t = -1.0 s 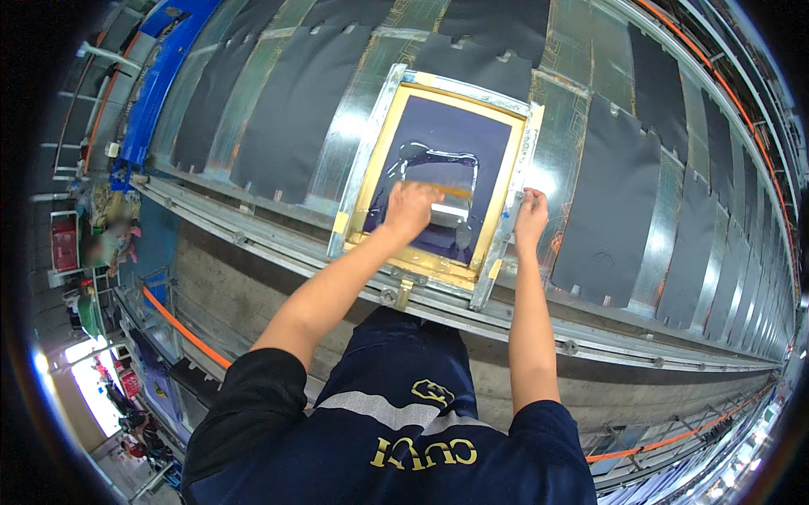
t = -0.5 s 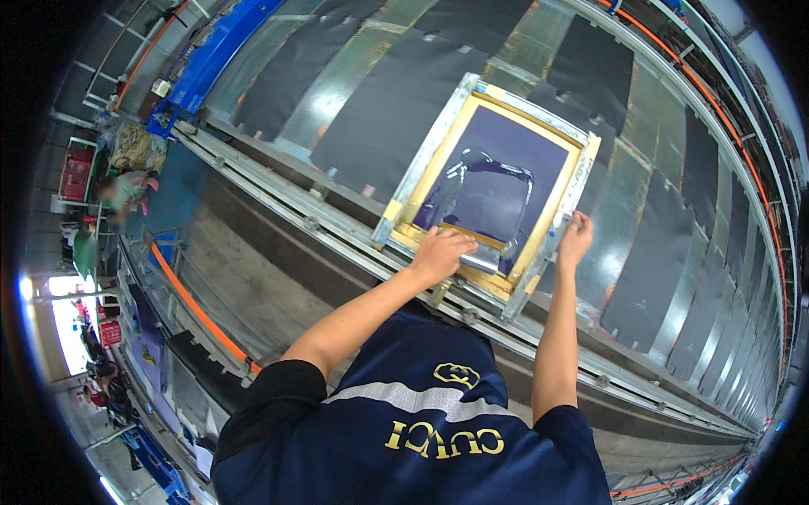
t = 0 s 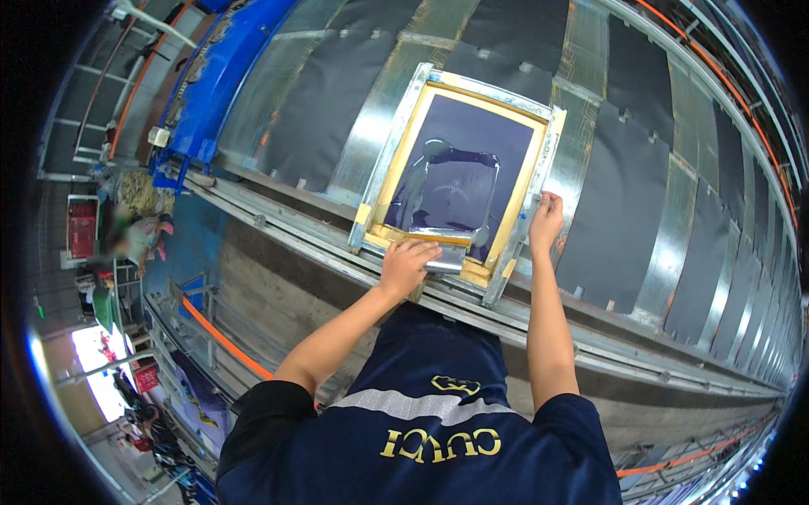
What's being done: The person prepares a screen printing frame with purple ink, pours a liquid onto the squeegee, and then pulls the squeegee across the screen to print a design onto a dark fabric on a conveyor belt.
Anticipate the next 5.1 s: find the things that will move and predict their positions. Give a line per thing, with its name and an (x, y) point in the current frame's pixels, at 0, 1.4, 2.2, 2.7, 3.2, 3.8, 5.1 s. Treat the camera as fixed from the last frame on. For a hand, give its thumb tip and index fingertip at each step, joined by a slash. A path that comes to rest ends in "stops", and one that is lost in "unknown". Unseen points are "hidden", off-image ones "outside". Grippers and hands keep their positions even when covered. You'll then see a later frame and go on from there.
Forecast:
screen printing frame with purple mesh: (458, 179) (460, 180) (303, 132) (314, 136) (316, 134) (313, 133) (299, 127)
metal-handled squeegee: (434, 251) (442, 232) (287, 189) (306, 120) (304, 136) (295, 161) (297, 155)
left hand: (423, 264)/(439, 251) (433, 240)/(451, 232) (281, 201)/(290, 185) (299, 124)/(308, 116) (295, 143)/(303, 134) (290, 164)/(297, 160) (288, 167)/(300, 152)
right hand: (546, 196)/(545, 195) (551, 195)/(550, 195) (372, 132)/(377, 133) (373, 134)/(377, 136) (375, 135)/(381, 136) (373, 135)/(378, 138) (363, 126)/(365, 126)

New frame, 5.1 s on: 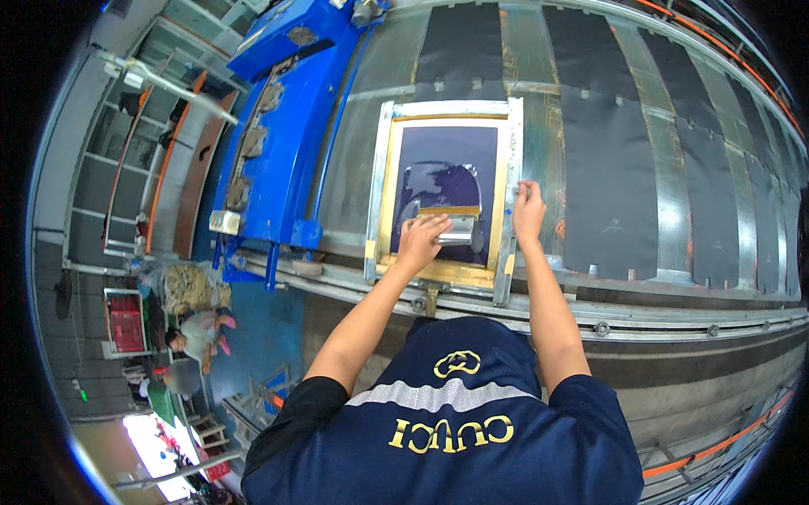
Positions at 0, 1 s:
screen printing frame with purple mesh: (445, 194) (252, 231)
metal-handled squeegee: (446, 226) (239, 272)
left hand: (435, 242)/(451, 222) (212, 275)/(249, 260)
right hand: (524, 185)/(522, 184) (334, 129)/(353, 91)

